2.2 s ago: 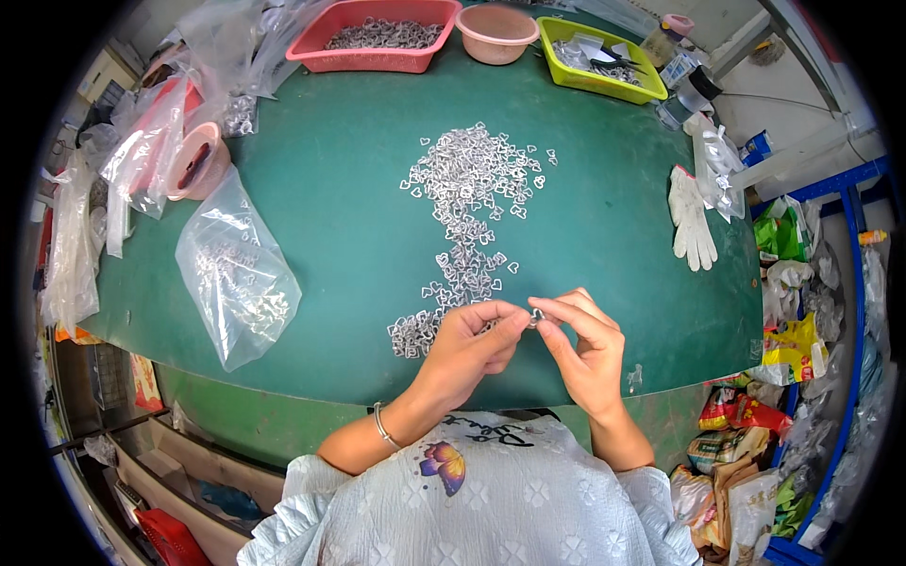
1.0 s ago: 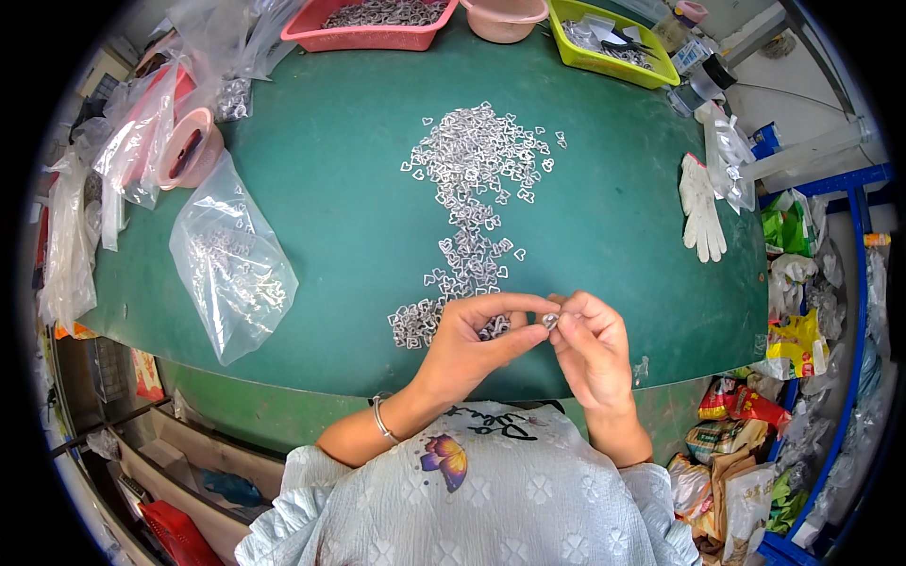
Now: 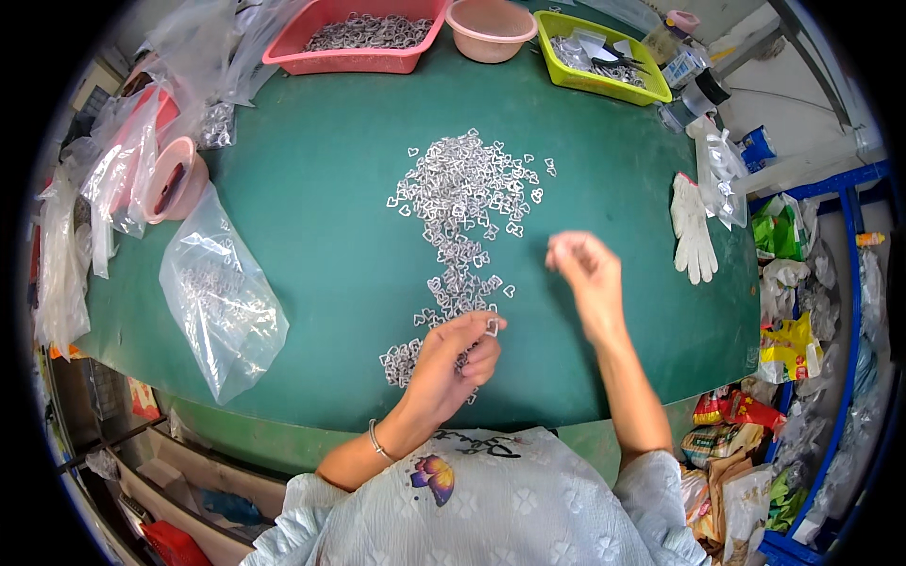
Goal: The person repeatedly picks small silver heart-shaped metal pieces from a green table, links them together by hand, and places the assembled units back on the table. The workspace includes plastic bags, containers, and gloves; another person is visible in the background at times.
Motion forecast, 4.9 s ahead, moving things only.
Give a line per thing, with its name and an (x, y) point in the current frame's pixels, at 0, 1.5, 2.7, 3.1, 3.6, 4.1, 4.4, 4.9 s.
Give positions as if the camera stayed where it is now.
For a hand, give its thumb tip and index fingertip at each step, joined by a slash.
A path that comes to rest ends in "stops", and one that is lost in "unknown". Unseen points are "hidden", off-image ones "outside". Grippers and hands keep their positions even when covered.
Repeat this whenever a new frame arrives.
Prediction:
handful of silver heart pieces: (462, 362) (464, 383) (472, 327) (476, 317) (475, 312) hidden hidden hidden
small cluster of silver heart pieces: (525, 184) (520, 342) stops
silver heart-shaped piece: hidden hidden (531, 314) (532, 304) (529, 302) (521, 301) (516, 301) (510, 300)
left hand: (481, 324)/(502, 324) (480, 355)/(497, 332) (516, 323)/(519, 307) (520, 316)/(523, 299) (515, 309)/(522, 297) (505, 300)/(523, 301) (496, 293)/(516, 309) (493, 289)/(506, 316)
right hand: (551, 253)/(547, 245) (542, 351)/(539, 331) (530, 328)/(543, 308) (529, 319)/(545, 294) (523, 318)/(537, 290) (515, 313)/(526, 288) (512, 312)/(522, 291) (515, 301)/(522, 291)

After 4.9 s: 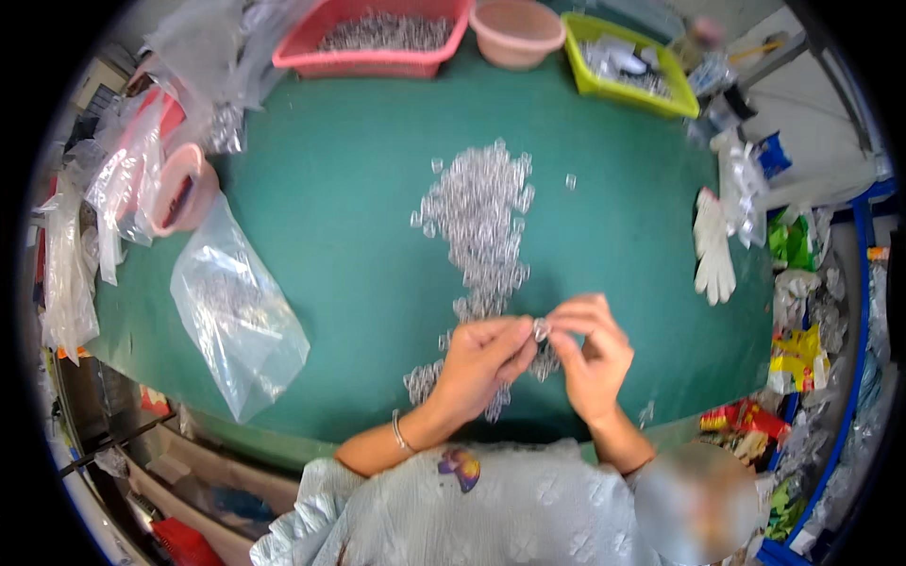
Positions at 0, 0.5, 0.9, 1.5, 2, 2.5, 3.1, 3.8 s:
handful of silver heart pieces: hidden hidden hidden (497, 328) (491, 331) (508, 331) (499, 362) (513, 434)
silver heart-shaped piece: (541, 330) (524, 316) hidden hidden hidden hidden hidden hidden
silver heart-shaped piece: hidden hidden hidden hidden hidden hidden (604, 303) (597, 352)
left hand: (525, 319)/(536, 345) (514, 304)/(540, 313) (502, 299)/(526, 308) (500, 294)/(523, 299) (496, 295)/(518, 296) (516, 298)/(538, 302) (508, 322)/(530, 319) (526, 410)/(545, 402)
right hand: (545, 330)/(554, 322) (532, 325)/(534, 310) (553, 285)/(554, 259) (627, 65)/(590, 52) (600, 16)/outside (599, 9)/outside (599, 299)/(587, 274) (606, 355)/(610, 340)

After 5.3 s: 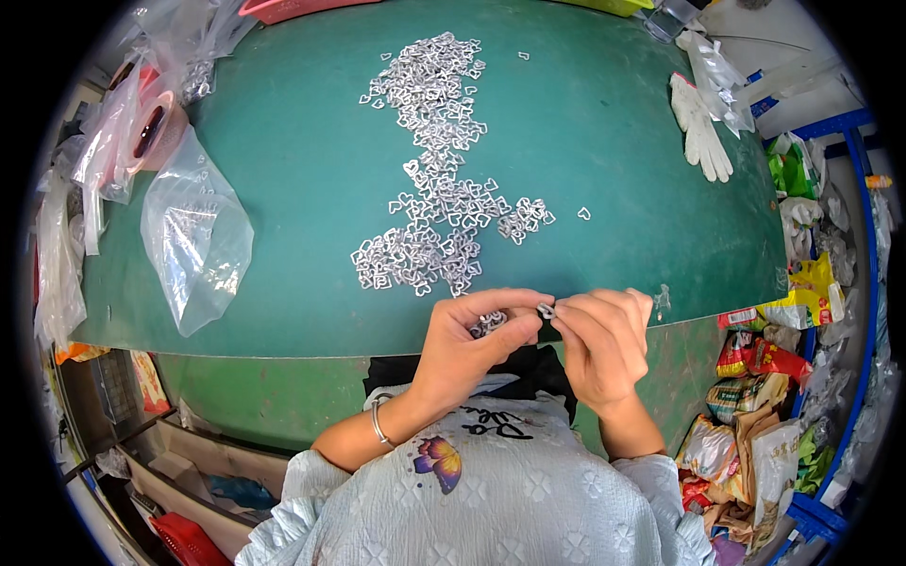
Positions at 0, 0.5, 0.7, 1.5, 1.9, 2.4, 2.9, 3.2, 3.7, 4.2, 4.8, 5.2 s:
handful of silver heart pieces: (488, 324) (483, 321) (484, 325) (484, 329) (475, 326) (473, 314) (423, 311) (439, 316) (465, 324) (465, 324) (470, 319) (463, 325)
silver heart-shaped piece: (583, 214) (583, 214) (583, 214) (583, 214) (583, 214) (589, 220) (554, 252) hidden hidden hidden hidden hidden
silver heart-shaped piece: (545, 311) (533, 313) (533, 312) (535, 321) (527, 316) (513, 306) (521, 292) (520, 293) (521, 309) (528, 313) (521, 318) hidden
left hand: (532, 320)/(544, 303) (524, 314)/(540, 304) (523, 314)/(544, 308) (532, 329)/(547, 308) (523, 328)/(532, 299) (514, 312)/(521, 291) (420, 254)/(449, 254) (428, 269)/(458, 288) (511, 324)/(518, 296) (512, 325)/(519, 298) (503, 315)/(506, 324) (471, 289)/(493, 305)
right hand: (555, 319)/(563, 306) (544, 318)/(551, 299) (536, 319)/(546, 297) (540, 318)/(545, 304) (587, 250)/(598, 229) (593, 222)/(597, 218) (562, 249)/(560, 243) (525, 303)/(528, 285) (529, 313)/(527, 302) (522, 325)/(531, 303) (528, 311)/(538, 302) (549, 239)/(556, 235)

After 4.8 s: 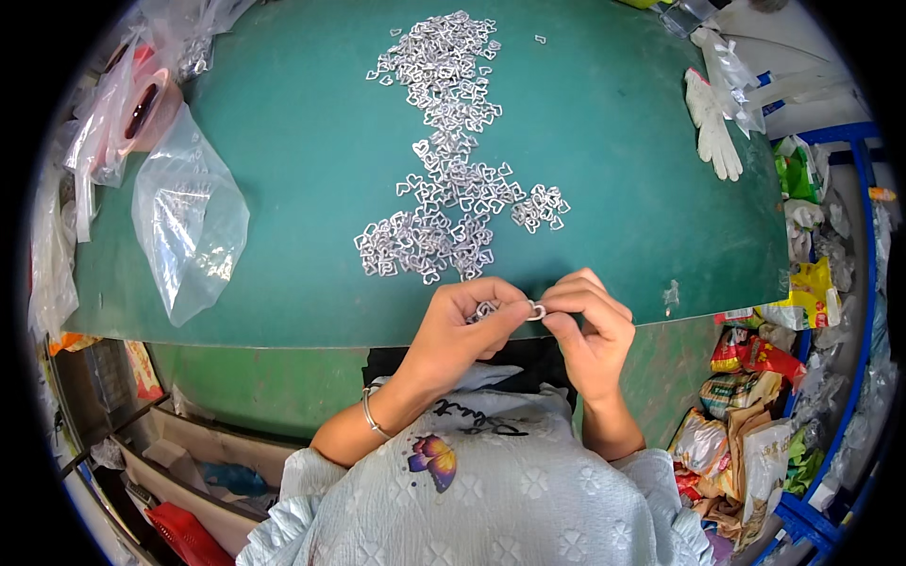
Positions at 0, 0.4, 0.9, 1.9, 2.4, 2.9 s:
silver heart-shaped piece: (556, 224) (562, 222) (531, 292) hidden hidden hidden
left hand: (519, 308)/(521, 317) (485, 279)/(508, 296) (527, 303)/(532, 281) (496, 269)/(521, 282) (501, 270)/(513, 320) (483, 265)/(500, 270)
right hand: (544, 304)/(554, 295) (563, 229)/(571, 225) (538, 283)/(527, 295) (569, 215)/(575, 202) (562, 195)/(567, 184) (537, 237)/(538, 223)

